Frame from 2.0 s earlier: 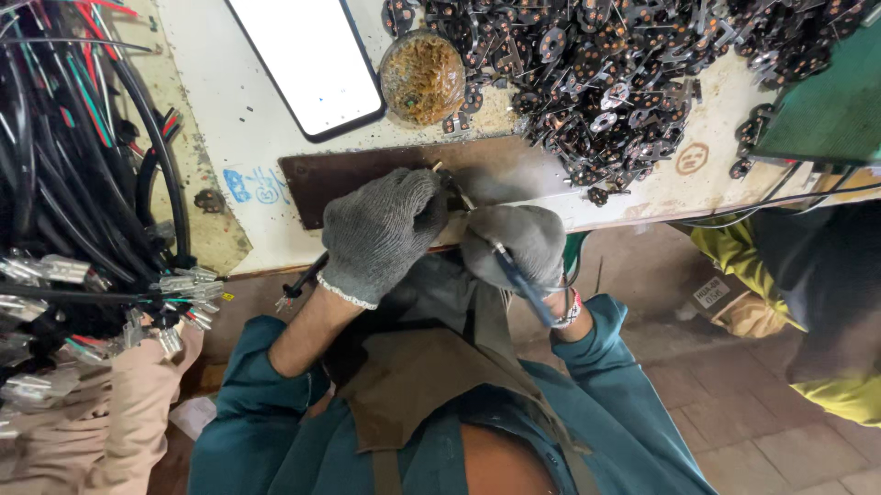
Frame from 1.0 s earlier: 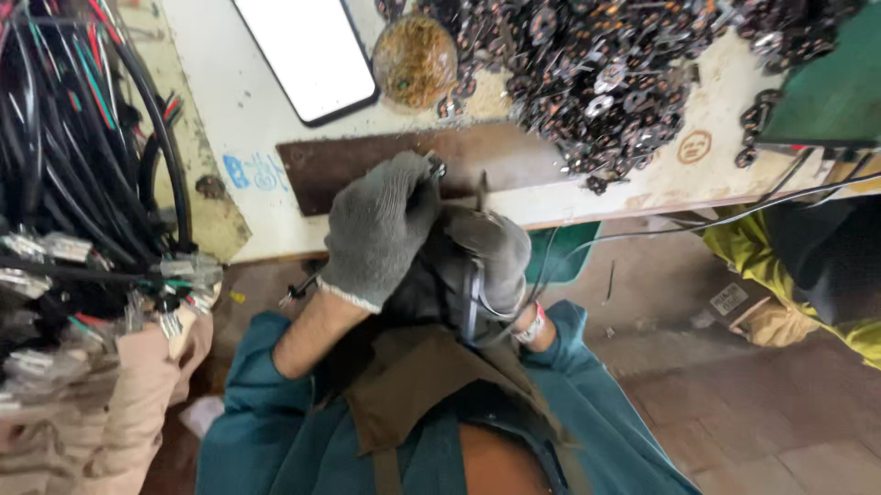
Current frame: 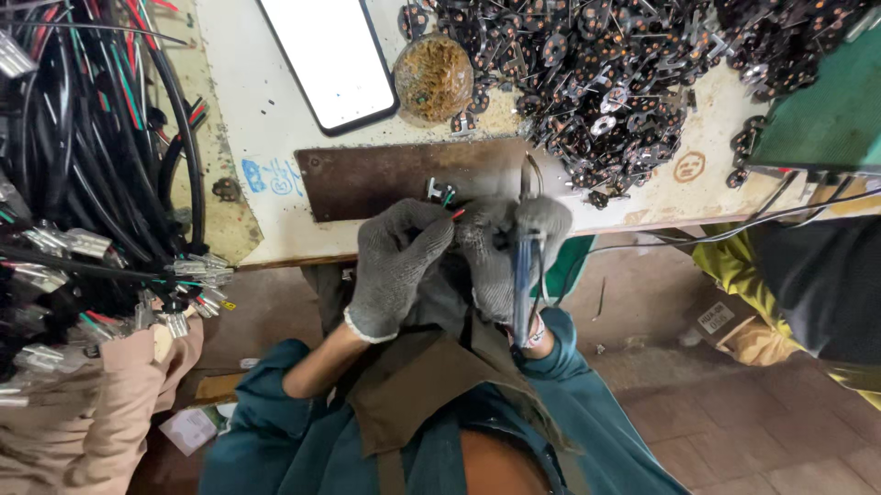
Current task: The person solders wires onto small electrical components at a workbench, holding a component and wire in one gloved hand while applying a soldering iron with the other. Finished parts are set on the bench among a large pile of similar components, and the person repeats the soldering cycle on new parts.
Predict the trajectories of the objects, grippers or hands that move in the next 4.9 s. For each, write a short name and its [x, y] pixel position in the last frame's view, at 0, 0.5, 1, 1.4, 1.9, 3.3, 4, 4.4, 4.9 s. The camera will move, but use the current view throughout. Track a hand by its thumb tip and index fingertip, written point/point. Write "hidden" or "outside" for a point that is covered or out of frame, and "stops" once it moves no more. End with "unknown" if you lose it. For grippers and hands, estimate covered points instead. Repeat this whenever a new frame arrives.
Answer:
blue-handled soldering iron: [523, 250] [538, 244] [493, 246] [490, 247] [495, 241] [497, 280] [502, 279] [490, 278] [568, 272]
black cable with red and green wires: [406, 247] [349, 151] [386, 244] [378, 241] [368, 237] [361, 239] stops
small round black contact plate: [442, 191] [364, 27] [433, 194] [439, 190] stops
left hand: [450, 227]/[452, 222] [410, 65]/[396, 68] [431, 239]/[425, 228] [439, 227]/[434, 206] [440, 205]/[433, 191] [441, 201]/[437, 191] [438, 215]/[436, 197] [436, 211]/[438, 192] [434, 203]/[431, 191]
right hand: [467, 226]/[475, 221] [490, 206]/[536, 202] [447, 225]/[457, 201] [448, 230]/[472, 210] [455, 212]/[479, 198] [470, 253]/[472, 243] [472, 256]/[478, 238] [461, 260]/[467, 250] [504, 238]/[521, 232]

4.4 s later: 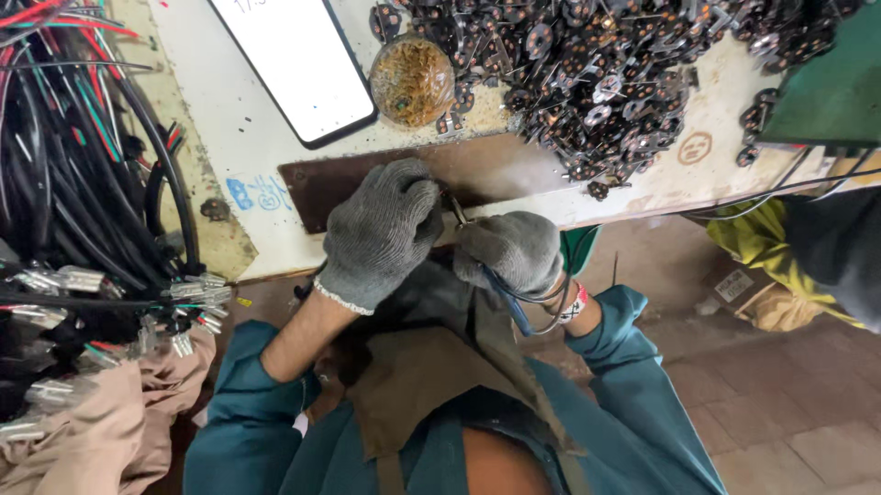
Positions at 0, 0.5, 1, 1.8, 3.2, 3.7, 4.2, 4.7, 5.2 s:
blue-handled soldering iron: [491, 272] [567, 269] [538, 199] [472, 229] [545, 256] [516, 225] [535, 227] [534, 225] [582, 256]
small round black contact plate: [442, 188] [438, 187] [415, 188] [412, 182] [440, 192] [437, 215] hidden hidden hidden
small round black contact plate: hidden hidden hidden [431, 172] [465, 173] stops
black cable with red and green wires: hidden hidden hidden hidden hidden hidden hidden [102, 248] [448, 267]
left hand: [431, 210]/[431, 192] [429, 202]/[423, 191] [411, 205]/[400, 194] [402, 198]/[395, 191] [437, 210]/[429, 200] [376, 237]/[365, 213] [330, 194]/[332, 172] [94, 221]/[62, 200] [429, 286]/[442, 262]
right hand: [462, 255]/[466, 246] [500, 237]/[517, 230] [514, 142]/[533, 141] [432, 197]/[456, 186] [506, 207]/[509, 186] [468, 182]/[495, 185] [501, 181]/[537, 174] [504, 192]/[515, 167] [516, 200]/[522, 202]

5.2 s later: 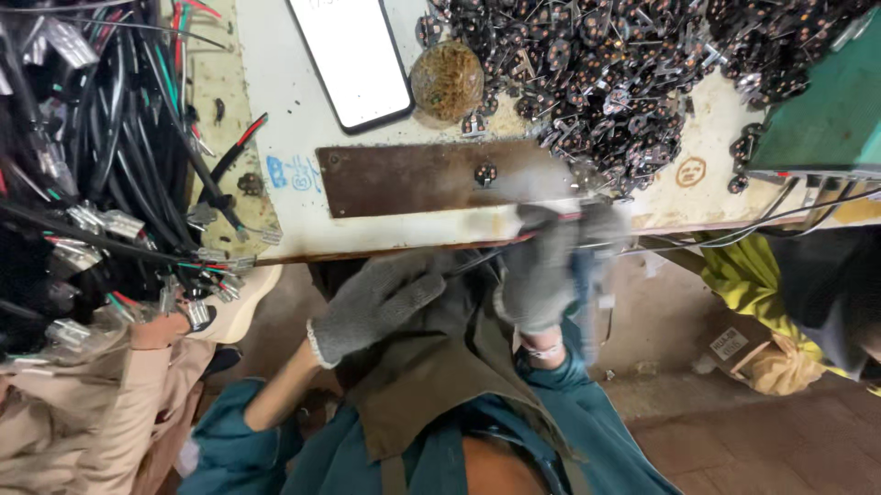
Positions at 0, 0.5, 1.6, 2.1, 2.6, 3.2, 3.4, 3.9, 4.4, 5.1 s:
blue-handled soldering iron: [589, 261] [530, 249] [538, 251] [537, 237] [536, 269] [510, 279] [513, 278] [517, 275] [507, 281] [593, 273]
small round black contact plate: [485, 175] [485, 175] [485, 175] [485, 175] [464, 182] stops
black cable with red and green wires: [461, 267] [400, 250] [417, 251] [379, 199] [373, 244] [375, 242] [371, 239] [363, 229] stops
left hand: [442, 283]/[455, 264] [433, 237]/[429, 230] [459, 248]/[455, 237] [447, 139]/[426, 145] [449, 208]/[449, 189] [455, 207]/[453, 192] [458, 203]/[453, 188] [459, 197]/[451, 185] [455, 206]/[453, 194] [457, 206]/[456, 192]
right hand: [528, 209]/[535, 207] [490, 222]/[517, 201] [465, 252]/[475, 226] [486, 210]/[531, 190] [485, 239]/[505, 218] [488, 252]/[490, 242] [489, 243]/[488, 236] [487, 242]/[490, 235] [469, 261]/[473, 251] [547, 238]/[554, 249]

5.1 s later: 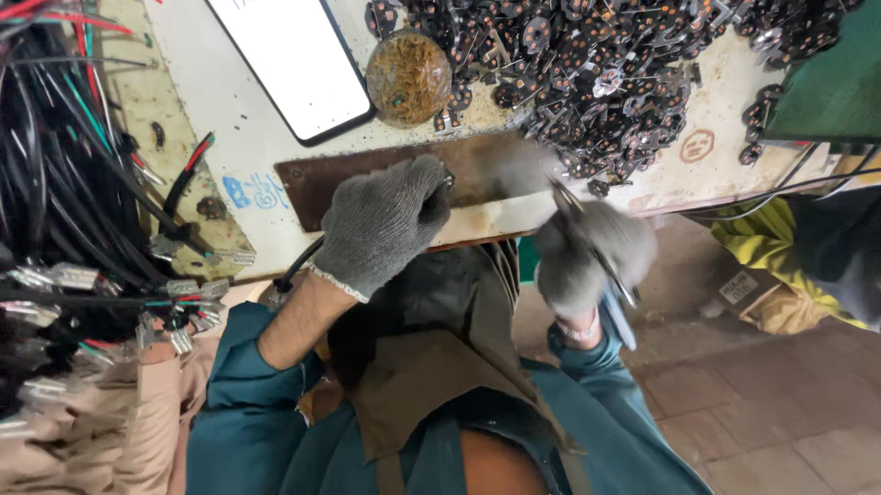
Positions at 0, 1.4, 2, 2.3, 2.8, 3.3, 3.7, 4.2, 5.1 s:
blue-handled soldering iron: [592, 254] [520, 248] [531, 246] [526, 246] [554, 262] [518, 248] [496, 243] [499, 234] [493, 225]
small round black contact plate: [447, 180] [441, 182] [450, 201] [440, 199] [350, 144] [403, 180] [418, 178] [435, 175] [441, 181]
black cable with red and green wires: [339, 231] [386, 246] [400, 250] [403, 252] [351, 233] [364, 247] [364, 241] [368, 237] [372, 240]
left hand: [440, 198]/[437, 183] [433, 234]/[426, 205] [436, 237]/[431, 227] [441, 235]/[443, 233] [384, 186]/[378, 183] [415, 221]/[404, 214] [431, 222]/[426, 208] [429, 198]/[425, 183] [429, 193]/[424, 181]
right hand: [542, 219]/[550, 230] [460, 219]/[468, 209] [461, 229]/[491, 193] [459, 225]/[463, 221] [485, 200]/[509, 194] [477, 209]/[477, 190] [453, 217]/[471, 205] [450, 204]/[475, 190] [442, 206]/[472, 182]

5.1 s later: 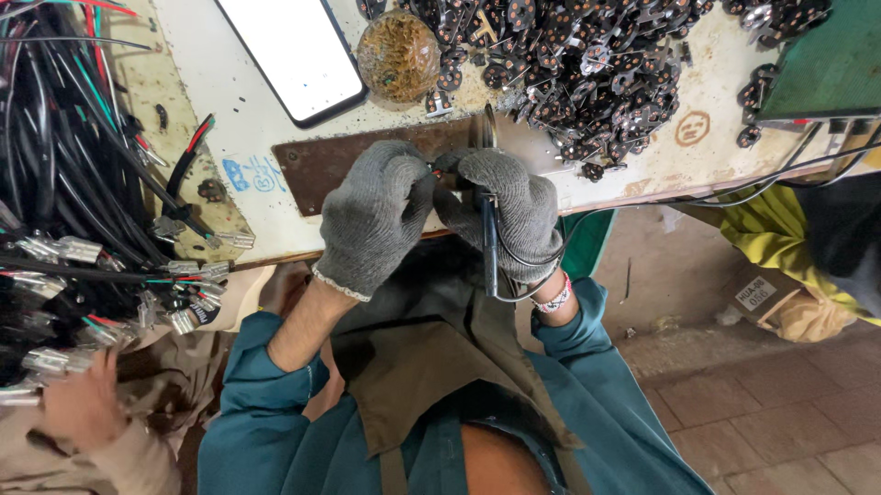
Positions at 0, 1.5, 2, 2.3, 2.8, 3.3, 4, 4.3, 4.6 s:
blue-handled soldering iron: [489, 212] [499, 264] [505, 257] [507, 253] [503, 260] [502, 262] [557, 305] [530, 155] [545, 205]
small round black contact plate: [435, 168] [441, 176] [439, 172] [438, 172] [438, 175] [440, 176] [410, 172] stops
black cable with red and green wires: [369, 227] [368, 232] [366, 228] [366, 228] [365, 231] [365, 230] [348, 230] stops
left hand: [425, 181]/[420, 169] [432, 201]/[429, 173] [430, 194]/[426, 174] [430, 192]/[427, 172] [429, 195]/[425, 178] [431, 192]/[427, 177] [409, 187]/[404, 179] stops
right hand: [439, 194]/[465, 168] [462, 246]/[470, 227] [472, 235]/[473, 220] [471, 227]/[475, 218] [476, 225]/[478, 237] [468, 233]/[471, 220] [493, 214]/[500, 204] [501, 122]/[515, 122] [506, 145]/[512, 142]

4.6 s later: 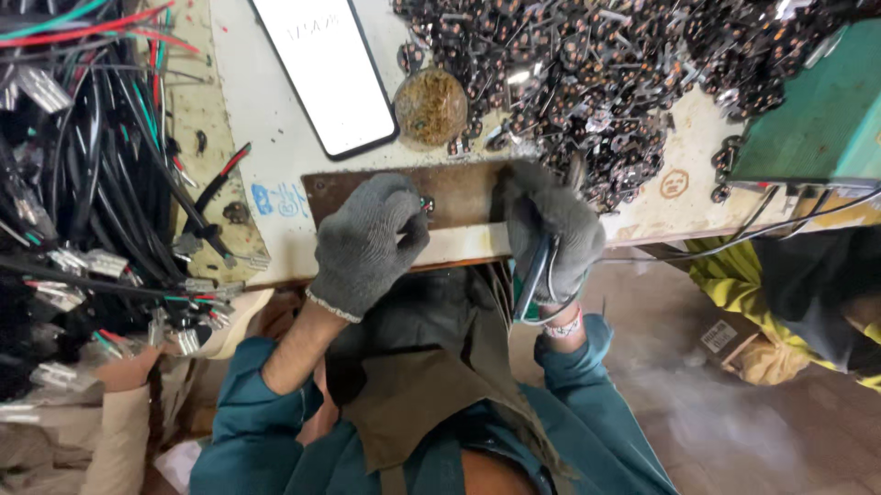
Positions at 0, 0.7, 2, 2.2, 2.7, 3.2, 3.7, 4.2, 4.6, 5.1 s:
blue-handled soldering iron: [545, 245] [530, 254] [537, 257] [567, 294] [480, 247] [539, 241] [532, 242] [527, 245] [490, 294] [536, 266]
small round black contact plate: hidden [481, 193] [467, 180] stops
black cable with red and green wires: hidden hidden hidden hidden hidden hidden hidden [132, 190] [395, 238] [415, 268]
left hand: [418, 222]/[412, 212] [415, 217]/[410, 212] [414, 216]/[409, 213] [420, 217]/[419, 214] [423, 244]/[412, 215] unknown
right hand: [510, 188]/[518, 186] [487, 216]/[517, 201] [505, 230]/[518, 212] [512, 227]/[519, 218] [462, 227]/[475, 214] [511, 202]/[538, 200] [500, 203]/[528, 201] [503, 207]/[525, 203] [478, 251]/[482, 243] [502, 239]/[517, 236]

